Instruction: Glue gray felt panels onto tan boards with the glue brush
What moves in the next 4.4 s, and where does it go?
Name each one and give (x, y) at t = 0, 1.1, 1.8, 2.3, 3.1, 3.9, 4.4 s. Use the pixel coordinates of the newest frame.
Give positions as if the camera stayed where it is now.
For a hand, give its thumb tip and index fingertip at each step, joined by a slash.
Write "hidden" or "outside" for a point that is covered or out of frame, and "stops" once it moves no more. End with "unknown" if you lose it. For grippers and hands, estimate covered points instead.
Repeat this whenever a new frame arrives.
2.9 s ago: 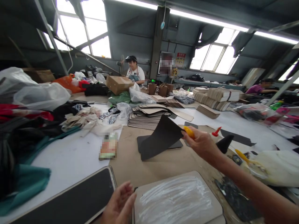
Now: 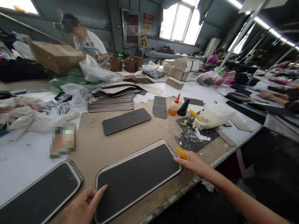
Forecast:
yellow-handled glue brush: (183, 154) hidden (184, 182) (162, 186) (166, 164) (170, 156) (171, 157)
dark gray felt panel: (138, 180) (139, 176) (138, 174) (138, 170) (120, 197) (128, 189) (130, 186)
tan rounded board: (139, 181) (127, 184) (127, 189) (132, 186) (113, 208) (116, 197) (116, 198)
left hand: (104, 188)/(97, 203) (89, 202)/(95, 195) (101, 186)/(103, 191) (103, 187)/(103, 192) outside (87, 216)/(91, 220) (77, 217)/outside

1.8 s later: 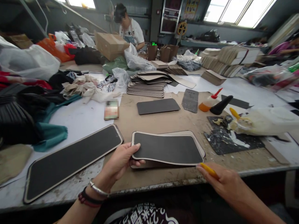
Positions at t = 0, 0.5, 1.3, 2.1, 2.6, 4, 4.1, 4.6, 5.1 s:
yellow-handled glue brush: (209, 170) (183, 168) (191, 152) (195, 147) (196, 148) stops
dark gray felt panel: (166, 149) (167, 145) (149, 160) (155, 158) (157, 157) (155, 158) (155, 159) (158, 159) (159, 157)
tan rounded board: (166, 149) (171, 148) (152, 160) (154, 157) (155, 156) (154, 157) (154, 159) (157, 159) (159, 158)
left hand: (140, 146)/(141, 149) (148, 144)/(147, 147) (129, 165)/(125, 169) (131, 161)/(130, 166) (125, 158)/(123, 165) (125, 156)/(124, 163) (127, 158)/(124, 164) (125, 158)/(125, 164) (127, 159)/(123, 166)
right hand: (200, 169)/(194, 168) (195, 171)/(187, 166) (191, 155)/(189, 157) (188, 150)/(192, 153) (187, 150)/(192, 154) (187, 150)/(193, 154) (187, 150)/(193, 155) (188, 151)/(194, 156) (188, 151)/(195, 157)

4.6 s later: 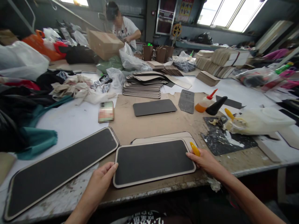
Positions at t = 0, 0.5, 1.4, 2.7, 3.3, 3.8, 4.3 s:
yellow-handled glue brush: (196, 151) (195, 150) (140, 126) (188, 124) (204, 146) (276, 132) (224, 132)
dark gray felt panel: (155, 162) (157, 160) (94, 154) (70, 159) stops
tan rounded board: (155, 163) (157, 161) (95, 154) (70, 160) stops
tan rounded board: (164, 147) (164, 147) (164, 147) (164, 147) (164, 153) (164, 149) (164, 149)
left hand: (120, 164)/(120, 169) (122, 165)/(118, 172) (15, 192)/(28, 190) (123, 182)/(122, 169) (138, 177)/(134, 166) unknown
right hand: (185, 153)/(191, 158) (185, 153)/(192, 159) (131, 132)/(140, 134) (178, 123)/(183, 133) (200, 145)/(201, 150) (272, 126)/(262, 131) (229, 125)/(220, 129)

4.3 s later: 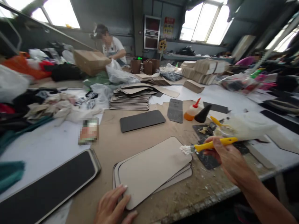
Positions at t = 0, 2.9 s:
yellow-handled glue brush: (209, 145) (173, 157)
left hand: (128, 210)/(128, 199) (118, 211)/(119, 202)
right hand: (212, 138)/(206, 141) (173, 157)/(175, 153)

